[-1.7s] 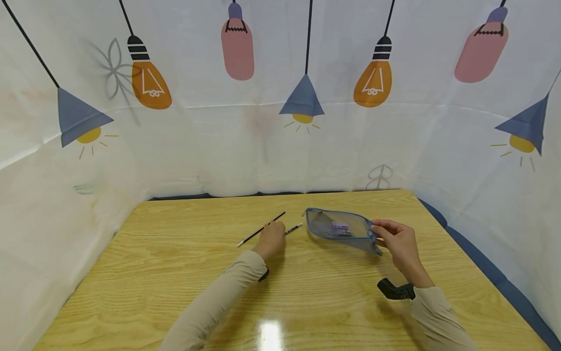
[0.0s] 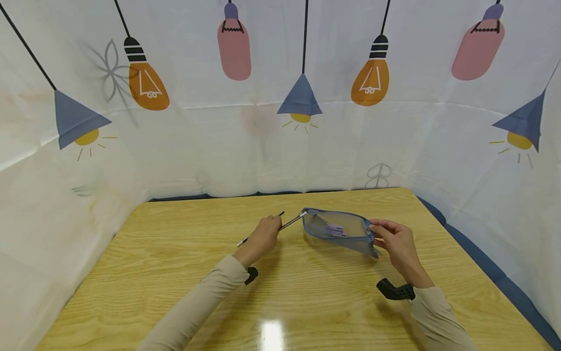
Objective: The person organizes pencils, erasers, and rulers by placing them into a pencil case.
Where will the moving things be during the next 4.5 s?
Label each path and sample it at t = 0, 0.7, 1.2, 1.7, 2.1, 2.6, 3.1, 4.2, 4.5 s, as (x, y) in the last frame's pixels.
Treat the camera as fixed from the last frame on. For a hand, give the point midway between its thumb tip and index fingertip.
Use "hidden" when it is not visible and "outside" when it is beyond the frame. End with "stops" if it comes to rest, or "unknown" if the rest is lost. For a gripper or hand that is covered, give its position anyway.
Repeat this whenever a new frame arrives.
black pencil with white eraser: (280, 229) (289, 226) (294, 226) (294, 227) (296, 226) (302, 223) (309, 220) (312, 214) (313, 214)
left hand: (280, 234) (288, 229) (291, 229) (290, 230) (292, 226) (299, 222) (308, 221) (318, 220) (320, 221)

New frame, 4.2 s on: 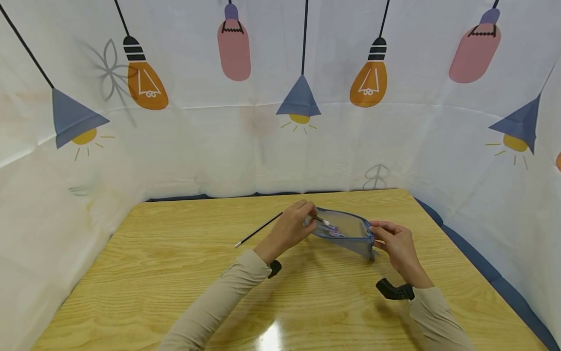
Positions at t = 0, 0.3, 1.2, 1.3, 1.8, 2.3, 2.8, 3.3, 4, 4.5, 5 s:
black pencil with white eraser: (310, 214) (312, 215) (327, 223) (330, 225) (335, 228) (337, 228) (340, 229) (338, 229) stops
left hand: (317, 220) (318, 221) (329, 226) (330, 226) (337, 226) (340, 227) (342, 229) stops

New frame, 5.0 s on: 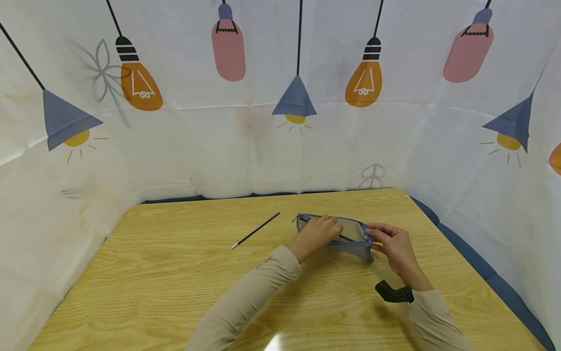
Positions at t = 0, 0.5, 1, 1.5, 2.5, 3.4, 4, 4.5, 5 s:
left hand: (338, 233) (339, 233) (338, 236) (336, 235) (330, 228) (319, 226) (310, 222) (295, 220) (280, 220)

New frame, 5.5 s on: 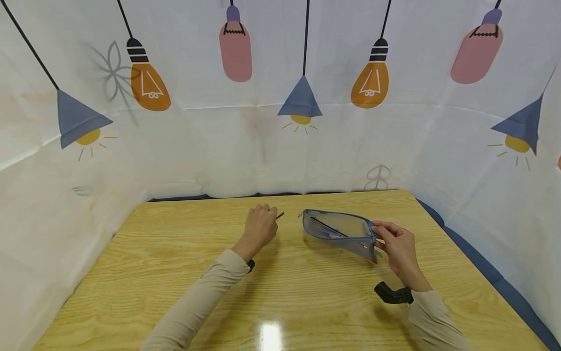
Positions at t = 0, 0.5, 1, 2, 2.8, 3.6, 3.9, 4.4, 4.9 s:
black pencil with white eraser: (261, 229) (261, 229) (261, 229) (262, 230) (260, 232) (262, 225) (264, 221) (266, 219) (273, 217)
left hand: (270, 222) (263, 222) (263, 226) (259, 234) (260, 233) (258, 230) (259, 229) (262, 224) (269, 221)

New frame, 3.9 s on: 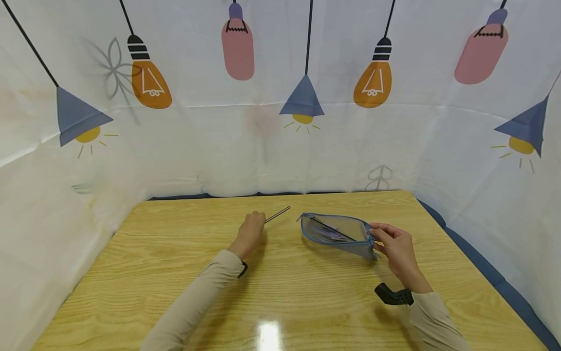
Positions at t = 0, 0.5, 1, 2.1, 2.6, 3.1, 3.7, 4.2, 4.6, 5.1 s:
black pencil with white eraser: (265, 221) (267, 219) (274, 217) (280, 217) (283, 217) (290, 219) (301, 226) (313, 230) (320, 232) (325, 231)
left hand: (260, 229) (263, 224) (270, 221) (287, 219) (294, 219) (301, 223) (311, 231) (316, 233) (321, 234) (326, 233)

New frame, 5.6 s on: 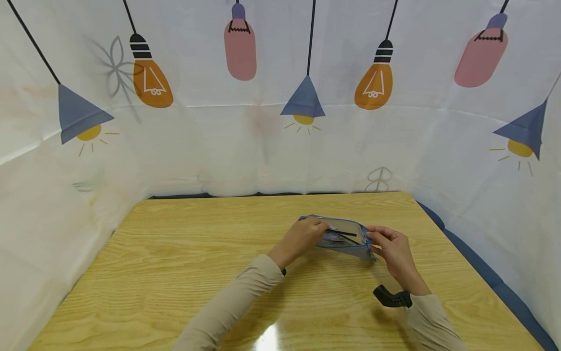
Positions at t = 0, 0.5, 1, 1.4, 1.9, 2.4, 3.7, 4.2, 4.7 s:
left hand: (329, 232) (332, 235) (334, 235) (333, 237) (334, 240) (335, 242) (335, 241) (334, 239) (319, 239)

